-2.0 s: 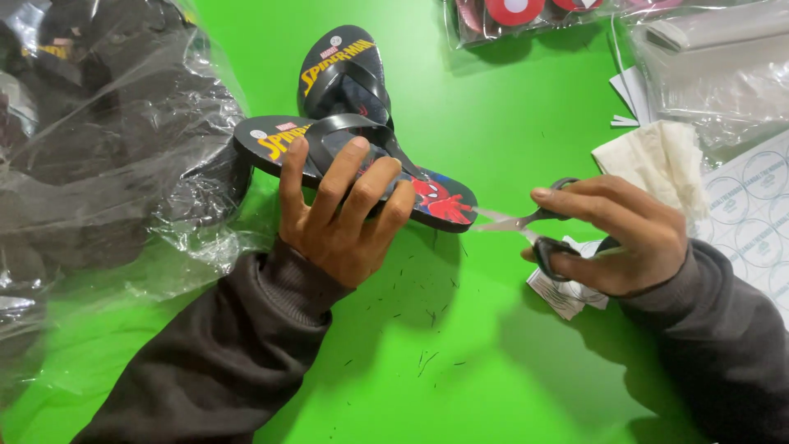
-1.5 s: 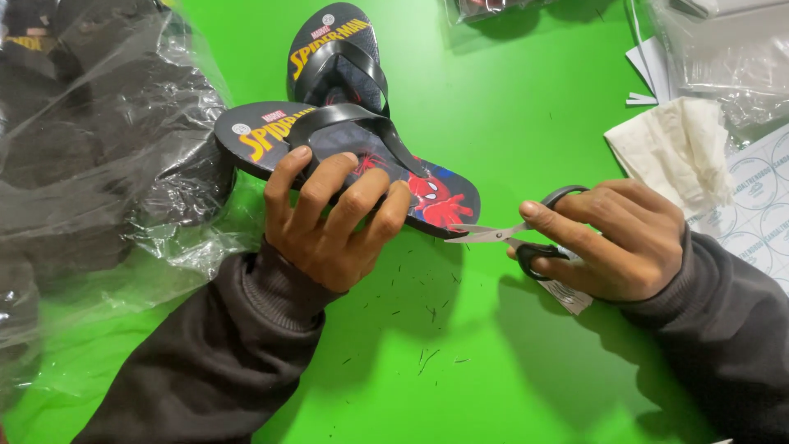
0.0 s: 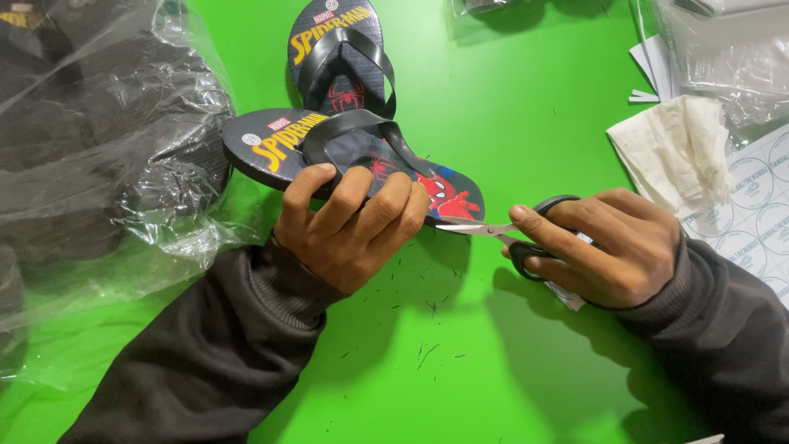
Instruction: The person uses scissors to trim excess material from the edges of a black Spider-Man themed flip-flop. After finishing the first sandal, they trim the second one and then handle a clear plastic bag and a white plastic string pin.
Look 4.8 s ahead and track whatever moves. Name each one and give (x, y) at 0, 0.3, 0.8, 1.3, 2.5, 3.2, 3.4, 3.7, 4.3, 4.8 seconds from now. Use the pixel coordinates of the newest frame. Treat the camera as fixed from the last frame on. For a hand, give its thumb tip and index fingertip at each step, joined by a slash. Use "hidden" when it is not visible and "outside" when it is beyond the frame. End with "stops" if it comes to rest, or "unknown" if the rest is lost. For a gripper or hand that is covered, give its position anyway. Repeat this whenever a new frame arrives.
black Spider-Man flip-flop: (354, 163) (354, 164) (353, 163) (356, 165) (355, 163) (356, 165) (355, 163) (382, 162) (498, 173) (460, 112)
black Spider-Man flip-flop: (341, 74) (341, 74) (341, 74) (341, 74) (341, 74) (341, 74) (341, 74) (341, 74) (341, 74) (345, 109)
black-handled scissors: (498, 231) (500, 236) (499, 231) (497, 235) (500, 235) (504, 235) (516, 215) (543, 171) (567, 227) (567, 227)
left hand: (401, 192)/(413, 189) (402, 187)/(415, 188) (404, 189)/(413, 190) (405, 193)/(417, 190) (405, 188)/(415, 190) (401, 189)/(413, 190) (398, 186)/(411, 188) (428, 201)/(431, 207) (498, 204)/(489, 215) (410, 195)/(369, 116)
right hand: (522, 253)/(519, 214) (517, 254)/(518, 216) (513, 246)/(519, 208) (509, 249)/(515, 211) (512, 244)/(519, 207) (521, 243)/(521, 207) (516, 232)/(533, 189) (562, 218)/(567, 148) (543, 184)/(532, 142) (486, 96)/(497, 98)

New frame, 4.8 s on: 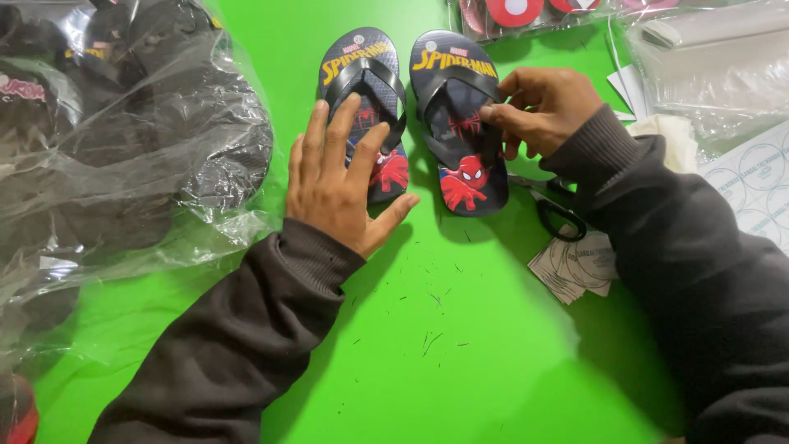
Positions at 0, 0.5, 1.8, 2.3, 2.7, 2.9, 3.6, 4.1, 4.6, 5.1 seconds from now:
black Spider-Man flip-flop: (460, 123) (443, 118) stops
stack of clear plastic bags with white headers: (718, 43) (718, 43) (718, 43) (676, 77) (628, 117) (612, 130) (432, 214) (438, 203) (443, 193) (426, 185)
left hand: (417, 195)/(384, 127) (397, 201)/(370, 153) (402, 214)/(387, 175) (399, 215)/(387, 176) (435, 261)/(415, 189) (472, 314)/(424, 186) (420, 241)/(410, 186) (423, 241)/(444, 213) (424, 243)/(418, 186) (408, 245)/(423, 220)
right hand: (482, 113)/(492, 115) (470, 142)/(477, 68) unknown

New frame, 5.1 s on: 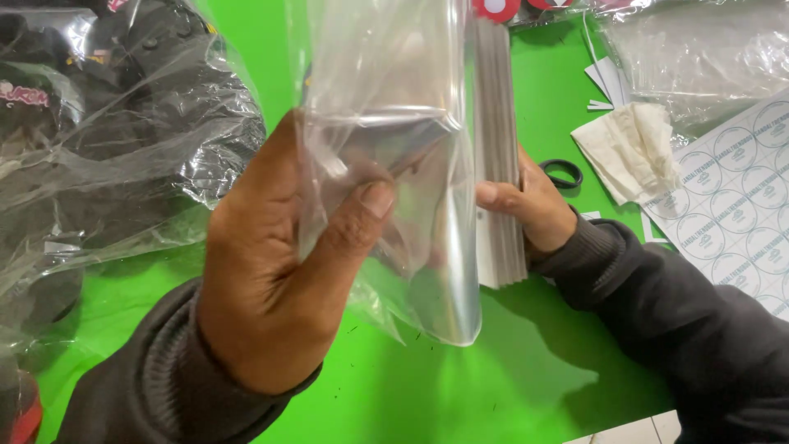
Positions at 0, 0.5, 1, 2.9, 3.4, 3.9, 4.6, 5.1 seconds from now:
stack of clear plastic bags with white headers: (413, 166) (401, 136) (736, 53) (661, 101) stops
clear bag of white string pins: hidden hidden hidden hidden hidden (496, 162) (421, 160) (404, 167)
left hand: (385, 189)/(399, 170) (245, 100)/(221, 62) (389, 180)/(355, 105) (427, 246)/(433, 226) unknown
right hand: (481, 193)/(469, 134) (539, 136)/(533, 88) outside unknown

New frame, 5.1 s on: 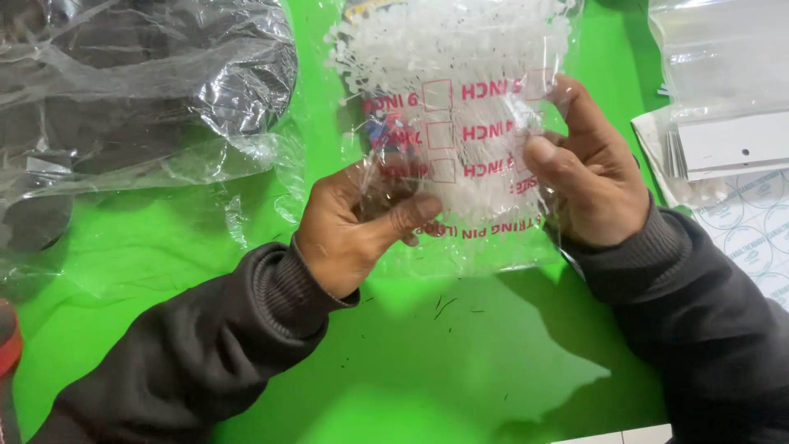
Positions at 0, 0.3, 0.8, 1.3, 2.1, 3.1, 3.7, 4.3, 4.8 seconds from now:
clear bag of white string pins: (454, 130) (400, 91) (362, 79) (326, 89) (469, 170) (375, 331) (361, 324) (327, 321) (187, 321)
single white plastic string pin: hidden hidden hidden hidden hidden hidden hidden (441, 223) (509, 114)
left hand: (433, 210)/(426, 168) (383, 163)/(367, 134) (350, 143)/(311, 129) (357, 133)/(332, 110) outside/(85, 48) (266, 336)/(259, 277) (269, 331)/(253, 270) (218, 339)/(198, 282) (107, 370)/(53, 307)
right hand: (536, 155)/(532, 80) (520, 278)/(480, 119) (521, 249)/(540, 234) (578, 158)/(578, 100) (622, 156)/(629, 119) (453, 294)/(455, 254) (448, 262)/(450, 250) (483, 224)/(489, 220) (597, 138)/(597, 127)

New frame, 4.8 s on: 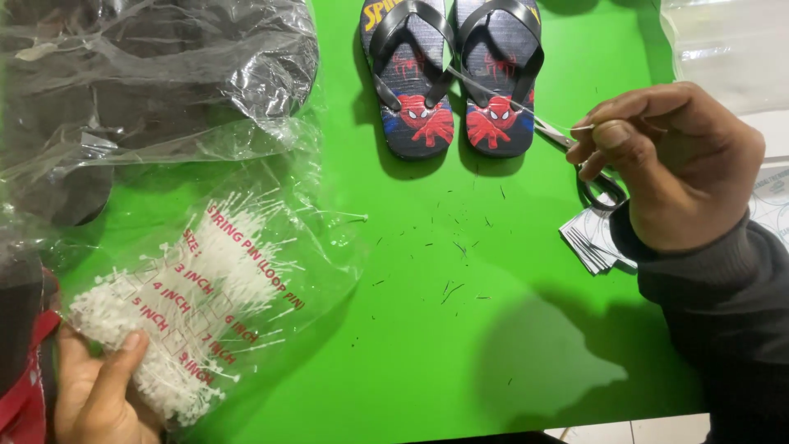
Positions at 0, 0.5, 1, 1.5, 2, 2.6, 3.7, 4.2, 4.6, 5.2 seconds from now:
black-handled scissors: (576, 150) (576, 150) (576, 150) (576, 150) (576, 150) (576, 150) (609, 178) (584, 215) (503, 224) (493, 229)
clear bag of white string pins: (210, 296) (187, 258) stops
single white plastic string pin: (518, 106) (513, 119) (490, 187) (478, 191) (484, 192) (481, 211) (476, 201) (479, 206) (465, 267) (447, 246)
left hand: (137, 339)/(90, 280) (39, 408)/(44, 371) (447, 202)/(445, 183) (434, 212)/(432, 200) (430, 213)/(427, 204) (412, 199)/(419, 194) (412, 198)/(421, 189) (413, 206)/(423, 198) (424, 219)/(437, 208) (422, 216)/(427, 209)
right hand: (602, 128)/(603, 119) (598, 125)/(603, 115) (565, 181)/(566, 170) (549, 179)/(550, 170) (555, 173)/(561, 164) (640, 124)/(645, 109) (613, 183)/(591, 172) (581, 252)/(588, 184) (531, 246)/(526, 209) (521, 253)/(513, 216)

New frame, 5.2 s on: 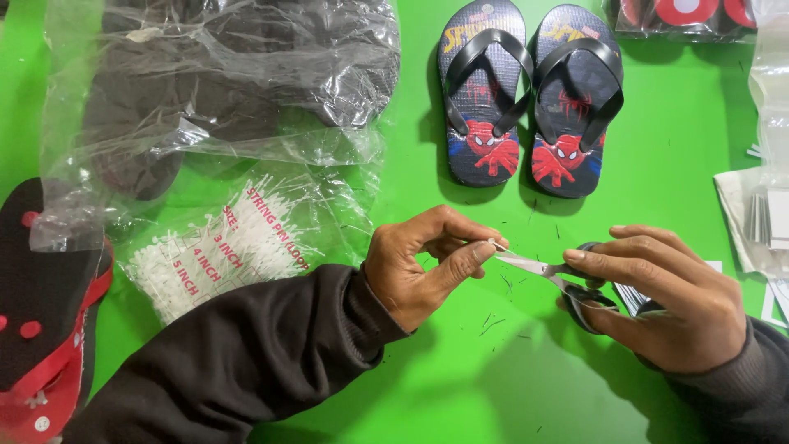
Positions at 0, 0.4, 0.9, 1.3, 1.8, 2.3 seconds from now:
black-handled scissors: (555, 273) (569, 257) (559, 271) (565, 269) stops
single white plastic string pin: (509, 284) (514, 283) (512, 288) (515, 288) (514, 289) (531, 310)
right hand: (574, 300)/(574, 261) (581, 289)/(581, 245) (576, 292)/(576, 257) stops

